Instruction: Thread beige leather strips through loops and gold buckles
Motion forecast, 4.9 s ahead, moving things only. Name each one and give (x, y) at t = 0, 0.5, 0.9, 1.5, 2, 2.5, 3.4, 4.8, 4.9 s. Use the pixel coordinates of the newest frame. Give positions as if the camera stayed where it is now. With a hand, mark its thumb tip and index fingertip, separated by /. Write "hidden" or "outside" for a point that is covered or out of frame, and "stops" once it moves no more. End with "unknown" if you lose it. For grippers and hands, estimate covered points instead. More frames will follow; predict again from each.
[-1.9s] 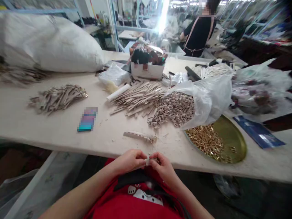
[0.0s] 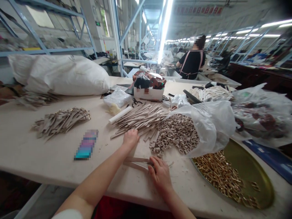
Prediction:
beige leather strip: hidden hidden (158, 171) (152, 189) (155, 200) (152, 177) (150, 193) (145, 186) (145, 186)
gold buckle: hidden hidden hidden hidden (197, 161) (182, 170) (172, 176) hidden hidden
left hand: (139, 137)/(138, 135) (140, 142)/(139, 141) (145, 177)/(145, 181) (156, 172)/(156, 174) (160, 179)/(159, 184) (147, 176)/(146, 173) (150, 201)/(158, 185) (152, 177)/(151, 182) (152, 178)/(152, 181)
right hand: (150, 167)/(149, 158) (155, 165)/(153, 159) (173, 165)/(167, 161) (167, 191)/(166, 191) (198, 164)/(199, 167) (185, 170)/(187, 167) (175, 176)/(172, 170) (161, 154)/(164, 155) (163, 154)/(165, 155)

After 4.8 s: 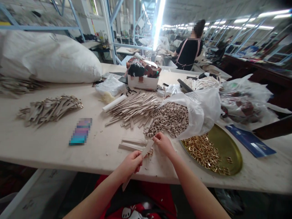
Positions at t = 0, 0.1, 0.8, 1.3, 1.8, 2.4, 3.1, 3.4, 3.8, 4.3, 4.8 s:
beige leather strip: (138, 163) (138, 163) (138, 167) (135, 182) (135, 182) (140, 171) (137, 176) (141, 168) (151, 164) (142, 170) (139, 181)
gold buckle: hidden hidden hidden hidden hidden hidden hidden (159, 161) (158, 162) (156, 163) (153, 164)
small beige leather loop: (154, 138) (155, 138) (154, 145) (153, 155) (155, 154) (153, 157) hidden hidden hidden hidden hidden
left hand: (145, 155)/(144, 160) (144, 156)/(144, 159) (146, 159)/(146, 163) (149, 165)/(151, 165) (149, 167)/(153, 164) (149, 162)/(148, 169) (147, 162)/(150, 159) (152, 157)/(152, 160) (157, 164)/(155, 164) (153, 162)/(151, 165) (151, 169)/(151, 175)
right hand: (153, 138)/(156, 138) (155, 137)/(157, 138) (155, 148)/(154, 145) (156, 154)/(152, 153) (157, 155)/(157, 157) (154, 156)/(153, 155) (150, 158)/(150, 163) (162, 149)/(158, 150) (162, 148)/(152, 148) (153, 158)/(150, 155) (156, 161)/(154, 159)

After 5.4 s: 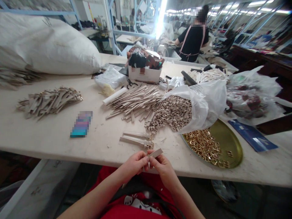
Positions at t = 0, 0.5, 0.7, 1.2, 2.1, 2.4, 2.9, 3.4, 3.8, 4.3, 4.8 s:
beige leather strip: (148, 159) (148, 161) (149, 161) (150, 161) (153, 145) (152, 147) (144, 148) (146, 151) (149, 151) (149, 153) (150, 159)
gold buckle: (150, 158) (149, 163) hidden hidden (152, 144) (153, 147) hidden hidden hidden (150, 152) (150, 155)
small beige leather loop: hidden hidden hidden hidden hidden (166, 136) (157, 144) (158, 144) (156, 148) (154, 152) hidden
left hand: (152, 157)/(149, 162) (151, 159)/(147, 163) (149, 161)/(145, 165) (151, 164)/(144, 167) (154, 144)/(153, 146) (153, 146)/(151, 150) (147, 149)/(146, 152) (148, 151)/(147, 153) (150, 152)/(148, 156) (150, 152)/(147, 156) (151, 160)/(152, 162)
right hand: (150, 158)/(148, 153) (155, 155)/(152, 159) (152, 161)/(152, 163) (151, 163)/(152, 167) (174, 129)/(173, 130) (167, 136)/(166, 136) (156, 146)/(154, 141) (157, 145)/(160, 148) (157, 148)/(157, 147) (155, 155)/(152, 155) (151, 157)/(149, 157)

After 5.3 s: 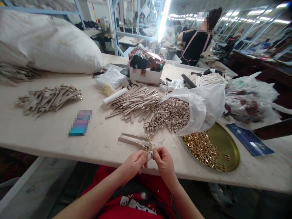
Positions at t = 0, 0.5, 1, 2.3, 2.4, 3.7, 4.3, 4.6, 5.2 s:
beige leather strip: (148, 157) (147, 161) (146, 164) (140, 139) (137, 140) (131, 134) stops
beige leather strip: hidden hidden hidden hidden hidden (142, 157) (146, 172) (148, 170) (140, 147)
gold buckle: (150, 153) (145, 161) hidden (146, 139) (146, 139) (144, 135) stops
left hand: (148, 153)/(149, 161) (148, 167)/(149, 162) (146, 170)/(150, 164) (141, 145)/(141, 138) (138, 147)/(140, 137) (143, 160)/(144, 159) (150, 157)/(153, 153) (152, 157)/(154, 151) (134, 136)/(134, 130)
right hand: (153, 150)/(154, 155) (150, 158)/(153, 157) (149, 165)/(149, 164) (147, 141)/(146, 139) (144, 139)/(143, 135) (145, 148)/(144, 153) (188, 145)/(186, 144) (167, 128)/(165, 122) (161, 135)/(162, 131)

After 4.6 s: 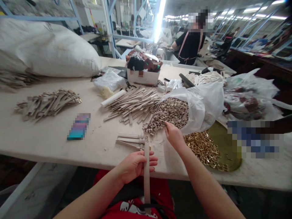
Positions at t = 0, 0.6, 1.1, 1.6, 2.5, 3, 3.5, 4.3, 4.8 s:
beige leather strip: (147, 174) (139, 149) (147, 173) (143, 167) (144, 164) (148, 161) (150, 152) (147, 156) (140, 150)
gold buckle: hidden hidden hidden hidden hidden hidden hidden (160, 154) (149, 150)
small beige leather loop: hidden hidden hidden (167, 131) (155, 153) (157, 154) hidden hidden hidden
left hand: (151, 160)/(153, 154) (132, 139)/(132, 133) (144, 164)/(149, 157) (151, 153)/(154, 156) (147, 163)/(149, 170) (148, 162)/(149, 168) (152, 152)/(152, 156) (154, 158)/(153, 158) (147, 151)/(147, 152)
right hand: (166, 129)/(164, 123) (160, 137)/(161, 133) (163, 148)/(165, 153) (169, 129)/(169, 131) (156, 155)/(155, 152) (157, 156)/(157, 153) (163, 156)/(162, 151) (158, 157)/(156, 158) (146, 162)/(147, 162)

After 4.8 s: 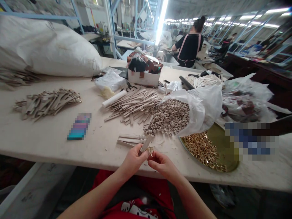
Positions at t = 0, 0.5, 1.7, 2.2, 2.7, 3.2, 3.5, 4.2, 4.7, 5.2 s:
beige leather strip: (142, 150) (145, 152) (147, 164) (145, 153) (146, 155) (145, 162) (143, 162) (146, 163) (147, 169) (148, 174)
gold buckle: (151, 150) (152, 151) (145, 165) (146, 163) (147, 162) (149, 160) (145, 162) (148, 162) (148, 167) hidden
small beige leather loop: hidden hidden hidden (169, 133) (167, 140) (150, 158) (146, 162) hidden hidden hidden
left hand: (149, 151)/(149, 152) (146, 152)/(147, 158) (150, 166)/(145, 170) (151, 155)/(147, 161) (151, 154)/(151, 162) (147, 163)/(148, 169) (145, 164)/(147, 159) (146, 164)/(145, 162) (151, 172)/(148, 170) (149, 176)/(148, 173)
right hand: (149, 162)/(149, 161) (154, 151)/(155, 150) (148, 163)/(150, 165) (169, 136)/(168, 135) (166, 142)/(166, 139) (150, 161)/(150, 158) (147, 163)/(147, 161) (150, 163)/(147, 163) (152, 162)/(155, 162) (151, 163)/(153, 166)

